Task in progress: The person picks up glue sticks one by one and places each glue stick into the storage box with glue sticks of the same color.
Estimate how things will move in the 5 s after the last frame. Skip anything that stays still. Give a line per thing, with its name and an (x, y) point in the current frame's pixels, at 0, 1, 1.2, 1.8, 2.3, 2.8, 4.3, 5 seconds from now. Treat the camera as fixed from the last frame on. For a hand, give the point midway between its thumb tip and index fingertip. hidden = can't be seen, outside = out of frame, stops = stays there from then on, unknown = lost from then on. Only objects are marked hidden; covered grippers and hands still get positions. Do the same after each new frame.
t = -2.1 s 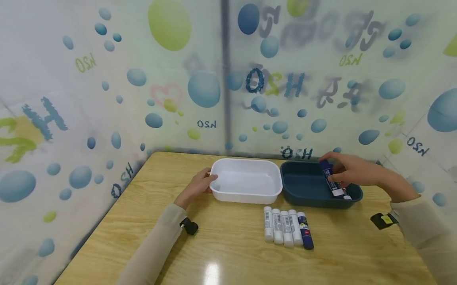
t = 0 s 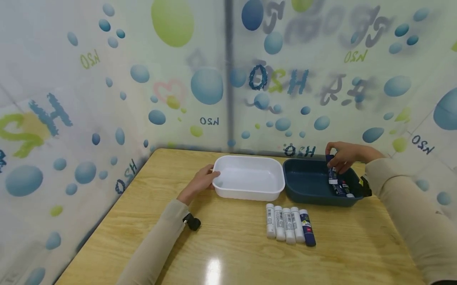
dark blue glue stick: (332, 169) (331, 183) stops
right hand: (323, 161) (320, 173) (320, 172) (322, 174) (322, 175) (322, 176) (322, 178) (321, 172)

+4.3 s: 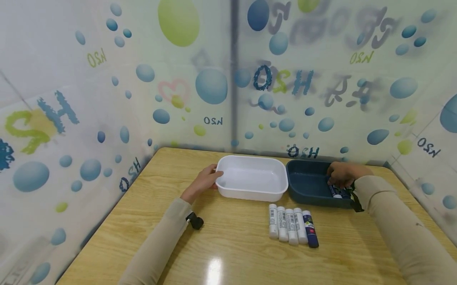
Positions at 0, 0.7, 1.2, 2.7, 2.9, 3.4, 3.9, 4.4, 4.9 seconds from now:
right hand: (326, 179) (325, 173) (326, 179) (306, 216) (305, 217) (300, 219) (302, 221) (304, 221) (307, 223)

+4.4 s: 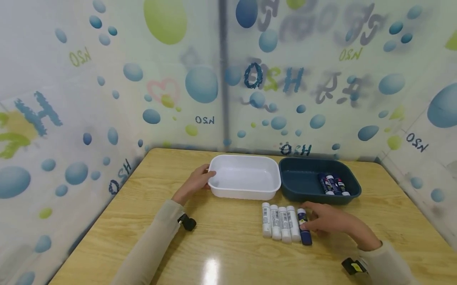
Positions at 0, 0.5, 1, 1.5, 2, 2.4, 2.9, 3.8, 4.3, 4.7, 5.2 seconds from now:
dark blue glue stick: (304, 226) (310, 229) (315, 229) (319, 227) (323, 223) (323, 220) (322, 215) (320, 183) (317, 167) (315, 167) (317, 173)
right hand: (296, 219) (300, 221) (303, 222) (306, 221) (310, 217) (310, 213) (308, 208) (308, 175) (307, 160) (305, 161) (309, 167)

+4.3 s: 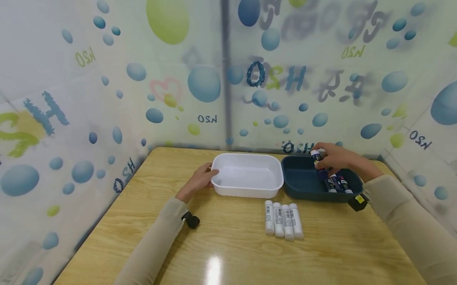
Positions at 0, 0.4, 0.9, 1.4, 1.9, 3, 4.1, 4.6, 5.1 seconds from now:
dark blue glue stick: (320, 165) (317, 165) (319, 171) (320, 176) (319, 177) stops
right hand: (309, 158) (307, 159) (311, 165) (312, 173) (313, 174) (314, 170) (312, 178) (297, 202) (290, 209)

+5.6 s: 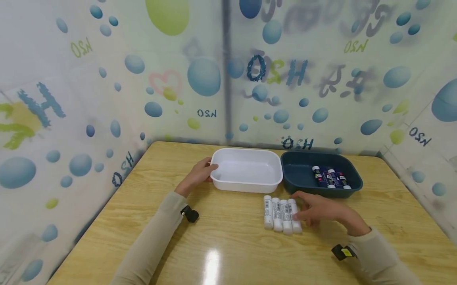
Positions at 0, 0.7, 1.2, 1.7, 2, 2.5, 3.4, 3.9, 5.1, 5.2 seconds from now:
white glue stick: (295, 215) (294, 216) (302, 216) (304, 215) (304, 213) (303, 211) (302, 203) (298, 190) (280, 155) (278, 154)
right hand: (287, 209) (287, 210) (293, 210) (293, 209) (293, 208) (292, 205) (291, 196) (288, 182) (271, 148) (269, 147)

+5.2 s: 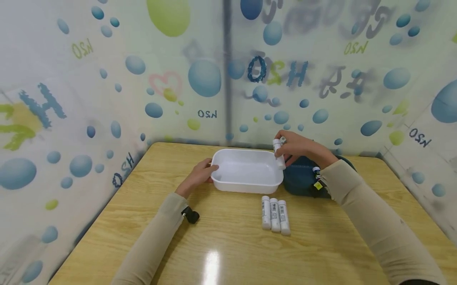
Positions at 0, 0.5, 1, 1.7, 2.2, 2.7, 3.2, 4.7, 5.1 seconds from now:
white glue stick: (279, 154) (273, 156) (271, 163) (268, 172) stops
right hand: (270, 148) (265, 152) (265, 158) (262, 162) (263, 167) (263, 169) (262, 168) (284, 197) (284, 204)

